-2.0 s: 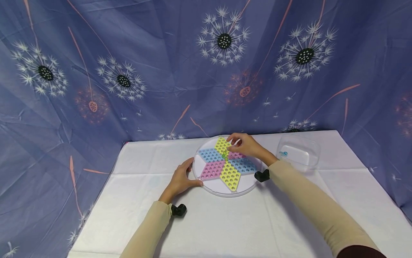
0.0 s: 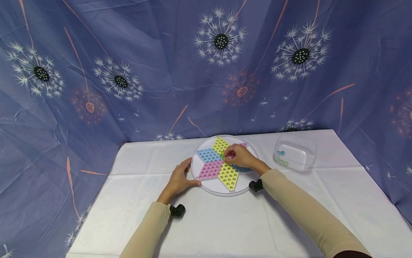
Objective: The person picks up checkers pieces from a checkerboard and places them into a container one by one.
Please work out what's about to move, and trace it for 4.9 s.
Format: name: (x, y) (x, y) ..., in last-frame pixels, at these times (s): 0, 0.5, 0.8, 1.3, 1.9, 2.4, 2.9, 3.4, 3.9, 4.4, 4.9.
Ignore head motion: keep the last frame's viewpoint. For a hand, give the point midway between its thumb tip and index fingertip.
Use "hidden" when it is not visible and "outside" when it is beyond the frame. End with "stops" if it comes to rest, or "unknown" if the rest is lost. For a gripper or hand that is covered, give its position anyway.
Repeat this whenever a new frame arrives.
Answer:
yellow-green glass marble: (225, 158) (225, 158) (225, 158) (225, 154) (224, 144) (224, 144) (224, 143) (224, 142) (233, 139) (257, 135) (273, 136)
right hand: (228, 160) (228, 160) (228, 160) (229, 156) (228, 146) (227, 145) (227, 145) (227, 144) (237, 140) (261, 136) (277, 136)

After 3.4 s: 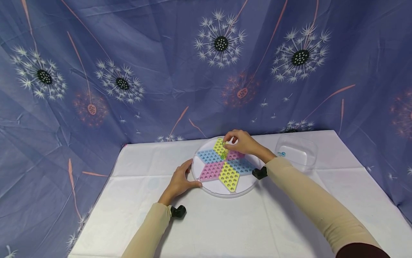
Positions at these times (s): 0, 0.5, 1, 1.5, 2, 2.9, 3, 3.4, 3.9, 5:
yellow-green glass marble: (224, 143) (233, 140) (258, 136) (273, 137) (287, 138) (285, 142) (286, 142) (286, 143) (280, 151) (280, 151)
right hand: (228, 145) (238, 141) (262, 137) (277, 137) (291, 138) (290, 142) (289, 142) (289, 143) (289, 142) (286, 137)

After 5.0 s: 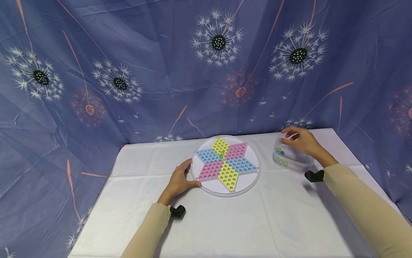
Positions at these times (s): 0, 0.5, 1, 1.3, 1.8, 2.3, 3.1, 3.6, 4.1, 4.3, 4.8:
right hand: (285, 136) (281, 134) (272, 133) (261, 135) (242, 139) (232, 143) (226, 153) stops

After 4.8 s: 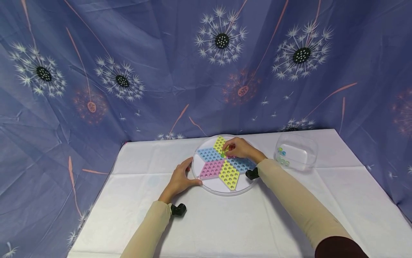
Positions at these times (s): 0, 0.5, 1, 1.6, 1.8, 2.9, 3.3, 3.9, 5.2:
yellow-green glass marble: (225, 153) (225, 151) (224, 140) (224, 139) (226, 138) (261, 135) (276, 135) (292, 136) (289, 143)
right hand: (228, 153) (228, 151) (226, 141) (227, 140) (229, 140) (265, 136) (281, 135) (296, 137) (292, 143)

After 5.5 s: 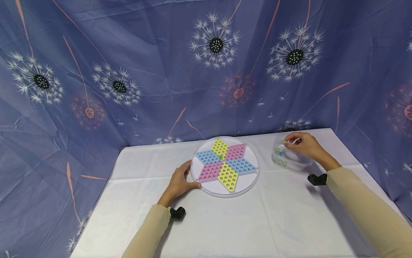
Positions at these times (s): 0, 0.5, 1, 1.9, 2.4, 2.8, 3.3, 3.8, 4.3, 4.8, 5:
yellow-green glass marble: (285, 143) (277, 149) stops
right hand: (289, 143) (289, 141) (288, 141) (270, 136) (255, 136) (240, 139) (229, 142) (224, 145) (222, 151) (223, 158) (223, 159)

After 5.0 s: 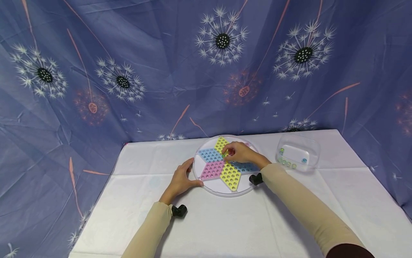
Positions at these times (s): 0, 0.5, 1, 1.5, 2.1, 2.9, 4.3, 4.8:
green glass marble: (223, 156) (223, 156) (224, 156) (223, 155) (223, 150) (228, 148) (278, 137) (286, 140)
right hand: (227, 158) (227, 157) (227, 158) (227, 157) (226, 152) (232, 149) (281, 138) (290, 141)

